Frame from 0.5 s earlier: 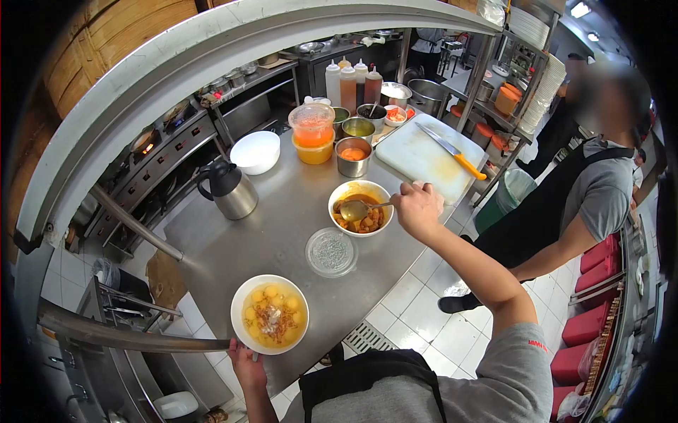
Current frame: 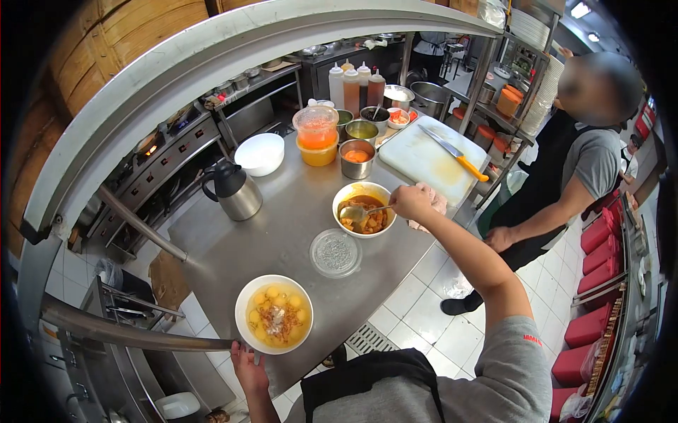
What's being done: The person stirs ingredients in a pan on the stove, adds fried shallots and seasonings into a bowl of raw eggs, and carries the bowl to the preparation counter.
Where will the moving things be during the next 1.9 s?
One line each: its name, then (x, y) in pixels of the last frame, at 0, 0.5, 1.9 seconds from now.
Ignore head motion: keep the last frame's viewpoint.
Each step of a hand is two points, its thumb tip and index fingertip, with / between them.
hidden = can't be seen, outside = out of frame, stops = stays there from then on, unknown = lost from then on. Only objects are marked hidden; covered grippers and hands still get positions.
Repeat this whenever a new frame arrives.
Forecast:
metal spoon: (372, 210) (374, 205) (355, 241)
left hand: (244, 350)/(234, 341) (266, 317)/(253, 300) (326, 258)/(320, 253)
right hand: (397, 205)/(393, 205) (400, 205)/(398, 204) (383, 233)/(381, 230)

